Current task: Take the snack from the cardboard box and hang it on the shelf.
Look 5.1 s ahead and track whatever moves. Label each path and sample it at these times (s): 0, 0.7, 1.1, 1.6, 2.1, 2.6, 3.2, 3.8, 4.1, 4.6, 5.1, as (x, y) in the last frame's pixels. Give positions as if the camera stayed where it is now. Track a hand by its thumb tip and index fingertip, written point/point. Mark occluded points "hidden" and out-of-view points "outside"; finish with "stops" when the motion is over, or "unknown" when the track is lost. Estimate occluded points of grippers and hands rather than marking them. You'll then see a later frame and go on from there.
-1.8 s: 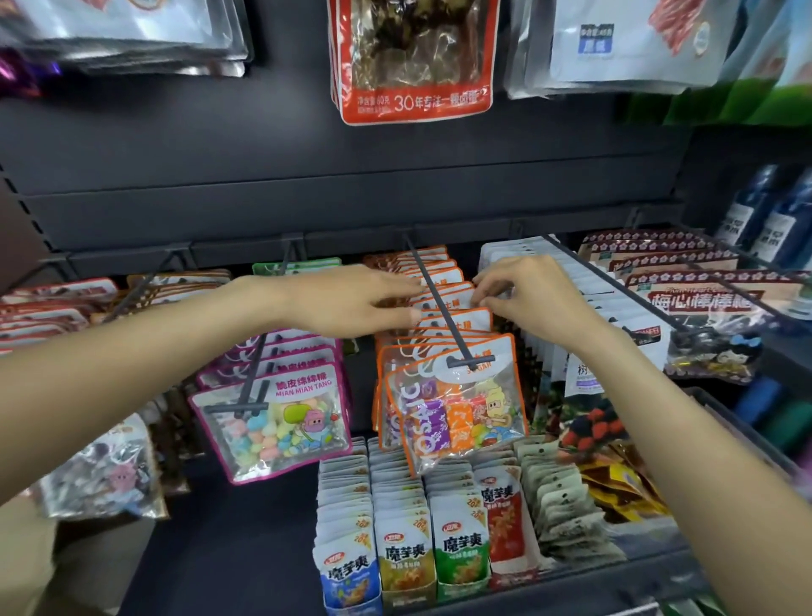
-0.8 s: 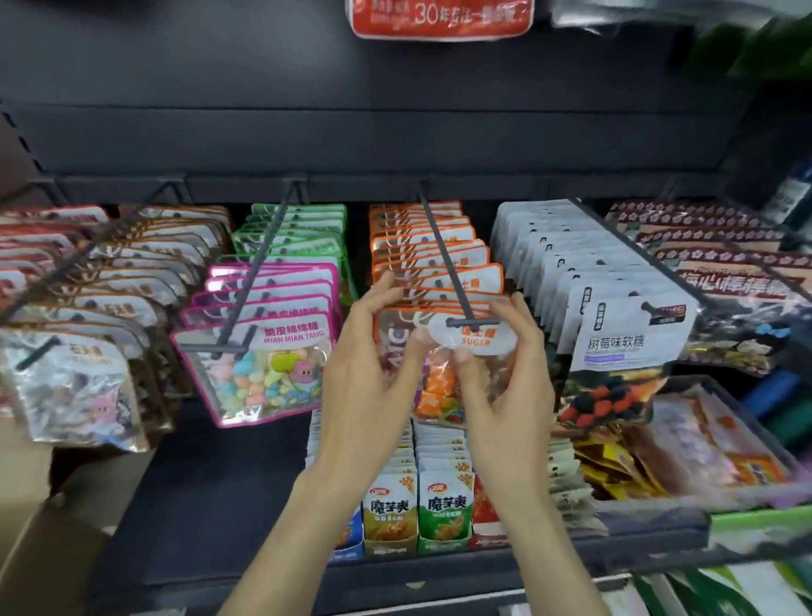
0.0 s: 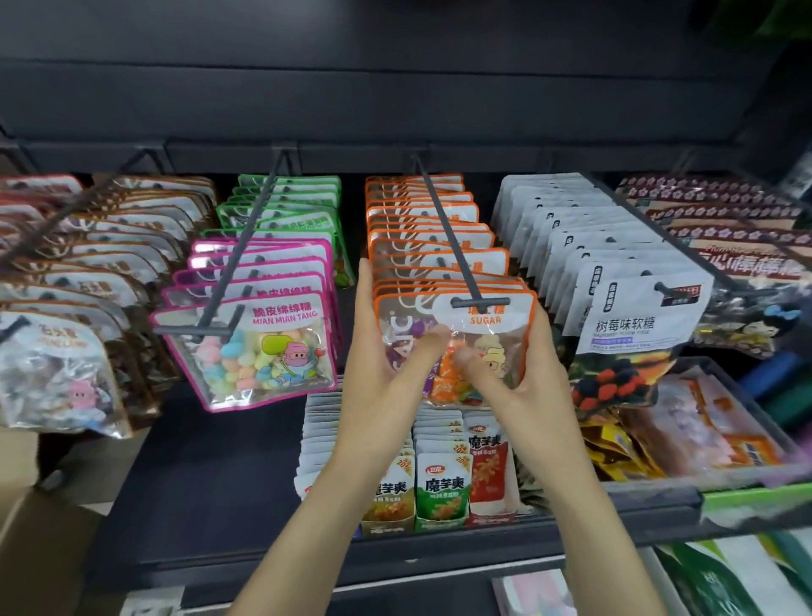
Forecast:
left hand: (447, 325)/(369, 249) (436, 279)/(385, 208) (438, 255)/(404, 185) (410, 228)/(424, 214) (408, 223)/(420, 201) (413, 200)/(421, 178) (409, 186)/(398, 170) (414, 204)/(399, 177) (411, 195)/(399, 169) (434, 263)/(425, 218) (420, 269)/(391, 205)
right hand: (453, 352)/(493, 282) (457, 314)/(507, 223) (513, 261)/(536, 178) (476, 228)/(444, 218) (467, 198)/(445, 190) (453, 193)/(443, 188) (468, 158)/(458, 158) (438, 194)/(441, 172) (437, 190)/(441, 171) (469, 258)/(462, 211) (481, 282)/(507, 220)

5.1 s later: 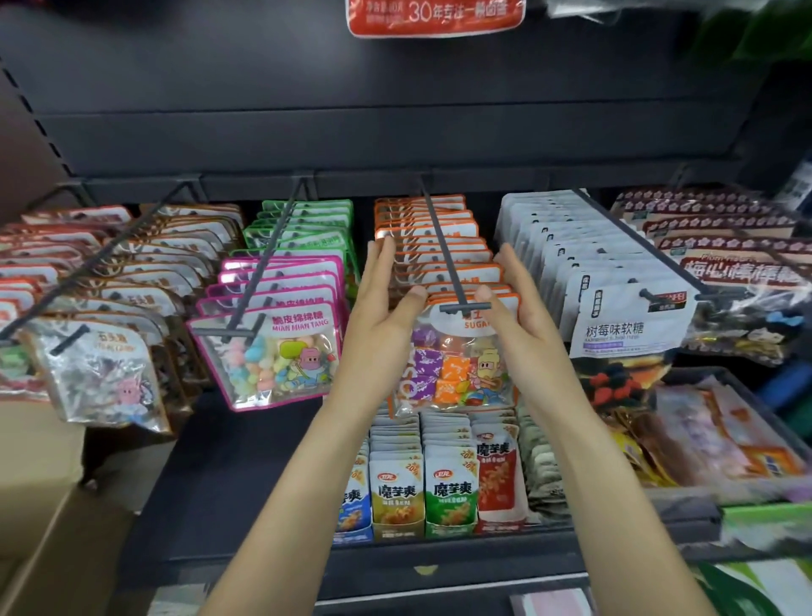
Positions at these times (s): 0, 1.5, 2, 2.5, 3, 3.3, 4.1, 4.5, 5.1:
green-edged candy bags: (301, 229) (301, 229) (301, 229) (301, 229) (291, 229) (301, 231) (300, 234) (322, 241) (290, 228)
left hand: (419, 280)/(393, 225) (430, 312)/(445, 289) (429, 317)/(440, 282) (179, 161)/(224, 137) (254, 238)/(259, 237) (264, 247)/(266, 244) (254, 211)/(267, 214) (297, 236)/(300, 202) (252, 214)/(284, 201)
right hand: (472, 290)/(499, 235) (501, 266)/(454, 283) (500, 265)/(457, 270) (395, 167)/(364, 169) (323, 227)/(313, 217) (323, 230)/(323, 229) (322, 227)/(329, 225) (309, 231)/(322, 199) (318, 199)/(315, 181)

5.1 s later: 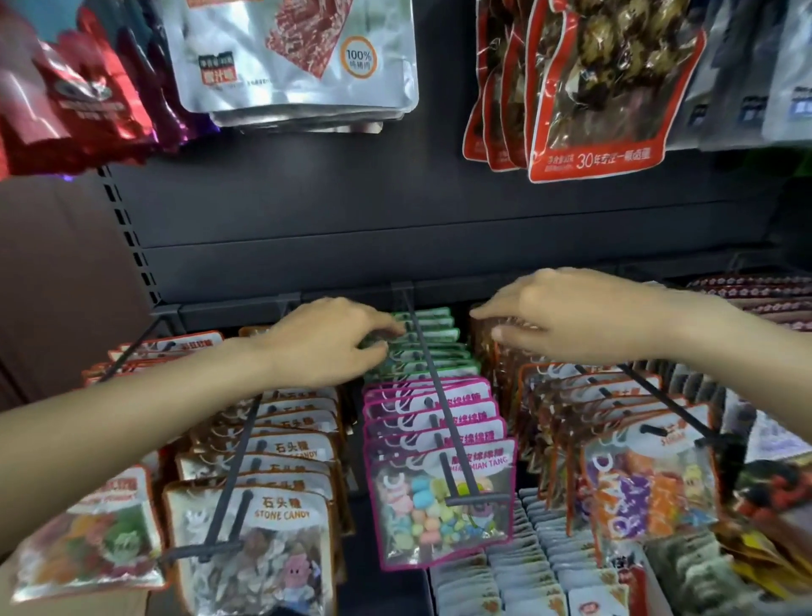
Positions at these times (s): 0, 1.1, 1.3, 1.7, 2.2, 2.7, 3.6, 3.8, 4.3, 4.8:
pink-edged marshmallow bags: (440, 483) (438, 497) (442, 497) (444, 498) (442, 500) (439, 498) (444, 495) stops
left hand: (393, 339)/(413, 321) (435, 441)/(443, 386) (429, 446)/(436, 400) (409, 423)/(437, 388) (413, 398)/(438, 374) (416, 447)/(444, 397) (407, 466)/(424, 442) (415, 470)/(419, 449) (392, 363)/(404, 357) (385, 356)/(386, 342)
right hand: (484, 325)/(458, 303) (463, 452)/(443, 392) (469, 468)/(438, 393) (478, 445)/(441, 377) (473, 440)/(434, 380) (484, 489)/(460, 444) (493, 482)/(471, 472) (486, 474)/(463, 457) (510, 359)/(491, 357) (456, 340)/(453, 329)

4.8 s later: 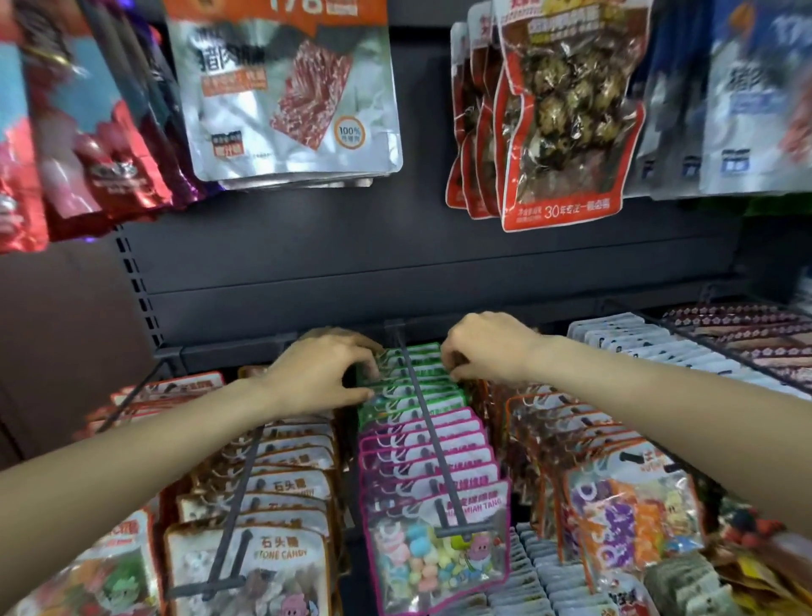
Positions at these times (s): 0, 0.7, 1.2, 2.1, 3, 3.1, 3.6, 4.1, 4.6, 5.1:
green-edged candy bags: (415, 381) (408, 382) (407, 383) (333, 412) stops
brown-edged stone candy bags: (254, 546) (254, 546) (254, 546) (254, 546) (254, 546) (254, 546) (254, 546) (282, 524) (280, 528) (293, 546)
left hand: (378, 390)/(379, 376) (379, 384)/(374, 385) (381, 380)/(386, 347) (349, 404)/(380, 386) (344, 370)/(371, 358) (305, 357)/(333, 354) (197, 443)/(230, 393) (241, 408)/(256, 405) (244, 392)/(259, 387) (240, 374)/(271, 364)
right hand: (445, 372)/(443, 362) (431, 357)/(435, 353) (420, 358)/(399, 340) (470, 381)/(438, 352) (448, 355)/(423, 331) (432, 338)/(411, 325) (308, 397)/(280, 374) (308, 394)/(311, 390) (310, 381)/(313, 381) (318, 360)/(307, 355)

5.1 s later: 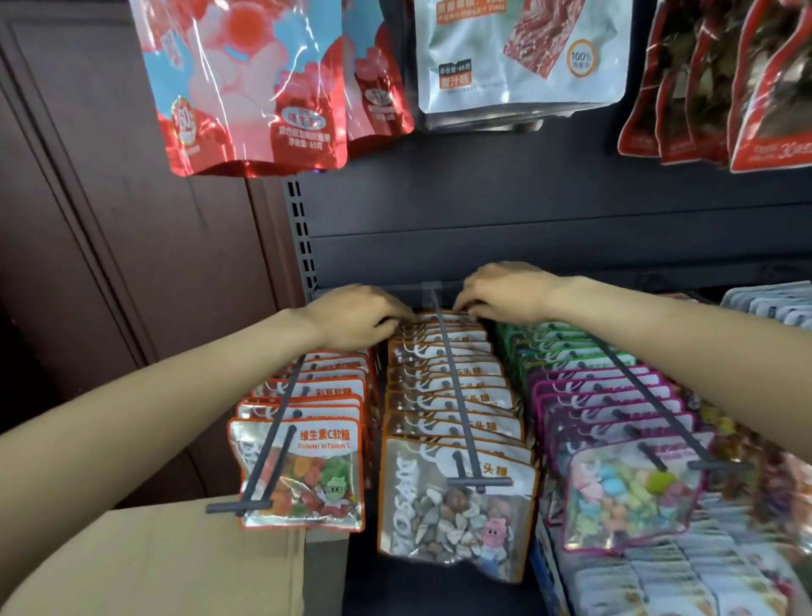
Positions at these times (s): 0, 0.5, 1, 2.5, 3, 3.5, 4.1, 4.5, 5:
brown-edged stone candy bags: (454, 476) (456, 483) (457, 478) (454, 480) (461, 498) (463, 506) (463, 511) (461, 500) (461, 499)
right hand: (466, 309)/(450, 306) (455, 298)/(453, 299) (460, 294)/(456, 301) (461, 374)/(444, 340) (499, 453)/(460, 391) (494, 458)/(485, 450) (470, 442)/(479, 449) (466, 429)/(469, 427) (477, 425)/(479, 423)

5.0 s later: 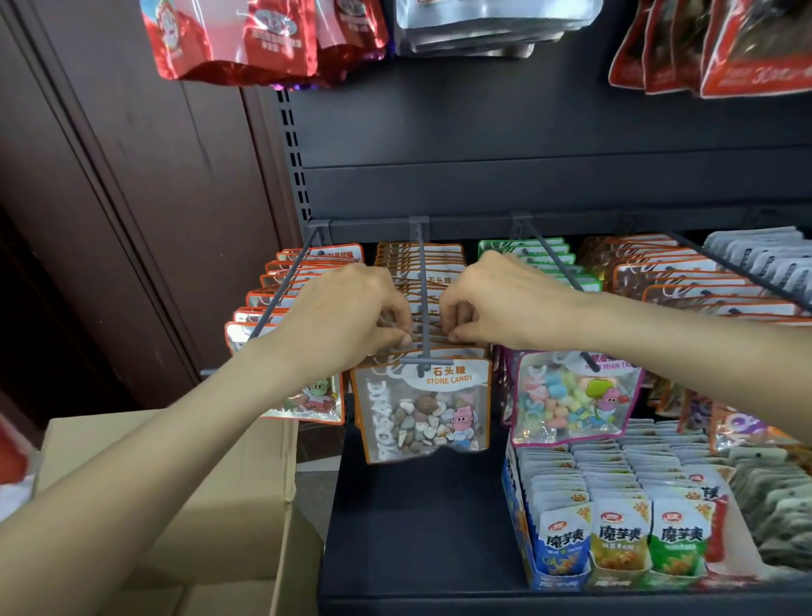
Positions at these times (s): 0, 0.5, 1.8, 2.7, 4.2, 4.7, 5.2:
left hand: (417, 335)/(412, 332) (398, 295)/(412, 269) (404, 304)/(402, 275) (404, 316)/(400, 289) (408, 289)/(402, 266) (407, 302)/(404, 269) (409, 293)/(408, 262)
right hand: (443, 332)/(445, 331) (472, 294)/(457, 293) (461, 313)/(443, 289) (454, 273)/(456, 272) (446, 259)/(447, 261) (456, 278)/(464, 281) (457, 285)/(472, 283)

